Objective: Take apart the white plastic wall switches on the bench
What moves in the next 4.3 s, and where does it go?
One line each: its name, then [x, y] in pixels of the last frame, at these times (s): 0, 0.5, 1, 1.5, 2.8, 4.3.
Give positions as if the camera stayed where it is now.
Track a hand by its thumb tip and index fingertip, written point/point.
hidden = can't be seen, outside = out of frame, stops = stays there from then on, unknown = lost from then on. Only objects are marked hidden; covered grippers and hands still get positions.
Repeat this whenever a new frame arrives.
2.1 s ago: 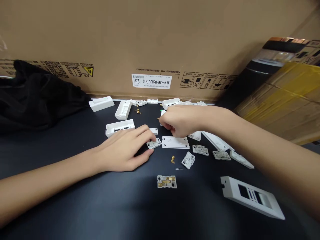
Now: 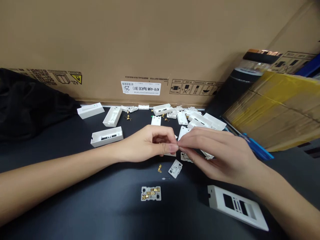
left hand: [183, 150]/[175, 152] [177, 170]/[179, 154] [176, 176]/[176, 159] [176, 177]/[174, 157] [179, 178]/[174, 151] [181, 180]/[171, 153]
right hand: [186, 151]/[180, 152] [190, 159]/[184, 160] [185, 167]/[179, 170] unknown

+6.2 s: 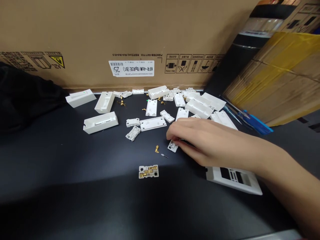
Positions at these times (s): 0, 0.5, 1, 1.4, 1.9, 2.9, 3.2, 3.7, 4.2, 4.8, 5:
small white plastic switch insert: [173, 145] [173, 145] [173, 146] [171, 147] [171, 149] [170, 150] [171, 149] [170, 148] [170, 147] [173, 147] [172, 129]
right hand: [183, 141]/[178, 147] [182, 141]/[177, 146] [181, 140]/[174, 144] [180, 142]/[175, 146] [179, 143]/[174, 148] [181, 146]/[173, 149] [177, 142]/[173, 150] [178, 141]/[177, 147] [182, 143]/[172, 144] [181, 143]/[176, 149] [186, 135]/[174, 136]

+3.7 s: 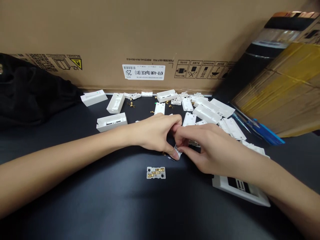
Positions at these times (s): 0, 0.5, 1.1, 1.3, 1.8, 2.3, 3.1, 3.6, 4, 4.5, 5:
small white plastic switch insert: [178, 152] [178, 150] [180, 151] [182, 133] [178, 140] [169, 143] [168, 142] stops
left hand: [181, 159]/[174, 133] [180, 159]/[173, 134] [181, 156]/[179, 135] [188, 145]/[182, 126] [184, 158]/[183, 128] [171, 151]/[172, 130] [174, 153]/[166, 133] [175, 154]/[166, 133] [174, 153]/[167, 132] [173, 150]/[167, 131] [173, 146]/[168, 128]
right hand: [186, 145]/[184, 151] [189, 148]/[181, 148] [189, 148]/[184, 153] [195, 140]/[184, 141] [193, 144]/[182, 144] [180, 145]/[171, 148] [187, 145]/[180, 149] [188, 142]/[184, 145] [189, 142]/[193, 145] [180, 143]/[198, 150] [186, 143]/[183, 146]

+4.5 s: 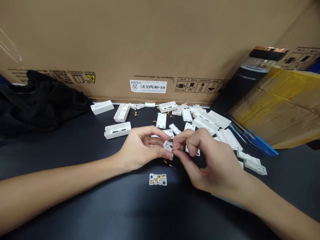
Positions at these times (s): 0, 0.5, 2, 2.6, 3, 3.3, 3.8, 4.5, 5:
small white plastic switch insert: [169, 148] [170, 148] [169, 151] [171, 151] [168, 151] [161, 154] [163, 153] [164, 166] [167, 166]
left hand: [174, 157]/[169, 141] [174, 154]/[170, 138] [174, 157]/[169, 142] [173, 154]/[172, 139] [167, 158]/[164, 141] [162, 163]/[156, 146] [160, 163]/[157, 157] [161, 174]/[162, 169] [163, 174]/[164, 168]
right hand: [181, 152]/[195, 158] [185, 152]/[183, 154] [184, 154]/[178, 161] [185, 161]/[178, 156] [175, 166]/[170, 150] [167, 173]/[166, 156] [165, 146]/[165, 149] [164, 164]/[164, 166] [169, 169]/[167, 164]

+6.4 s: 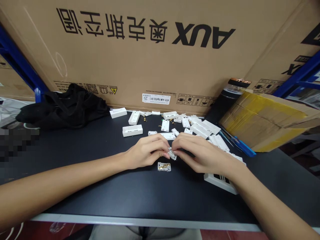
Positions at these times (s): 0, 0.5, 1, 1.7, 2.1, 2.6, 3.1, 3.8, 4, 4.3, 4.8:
small white plastic switch insert: [172, 154] [171, 153] [168, 152] [172, 153] [172, 156] [171, 155] [168, 158] [167, 161] [167, 162] [168, 162] [171, 154]
left hand: [169, 154]/[169, 155] [168, 153]/[169, 156] [165, 150]/[166, 156] [167, 157]/[170, 157] [165, 162]/[167, 154] [160, 174]/[161, 155] [161, 171]/[160, 154] [162, 172]/[159, 155] [162, 172]/[159, 156] stops
right hand: [178, 153]/[175, 155] [179, 151]/[174, 156] [180, 151]/[171, 155] [173, 147]/[174, 150] [174, 156]/[176, 155] [171, 157]/[176, 157] [167, 162]/[172, 161] [166, 164]/[171, 164] [166, 164]/[170, 165] [167, 165]/[169, 165] [171, 155]/[174, 154]

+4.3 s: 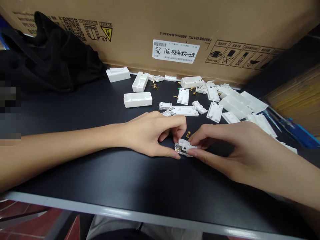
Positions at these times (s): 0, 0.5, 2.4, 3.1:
small white plastic switch insert: [186, 146] [192, 135] [190, 123] [190, 123]
screwdriver with translucent blue handle: [290, 127] [290, 127] hidden outside
left hand: [180, 159]/[177, 138] [179, 161]/[177, 140] [175, 158]/[176, 146] [175, 158]/[175, 146]
right hand: [189, 153]/[192, 152] [197, 139]/[199, 137] [283, 129]/[280, 135] [299, 128]/[301, 131]

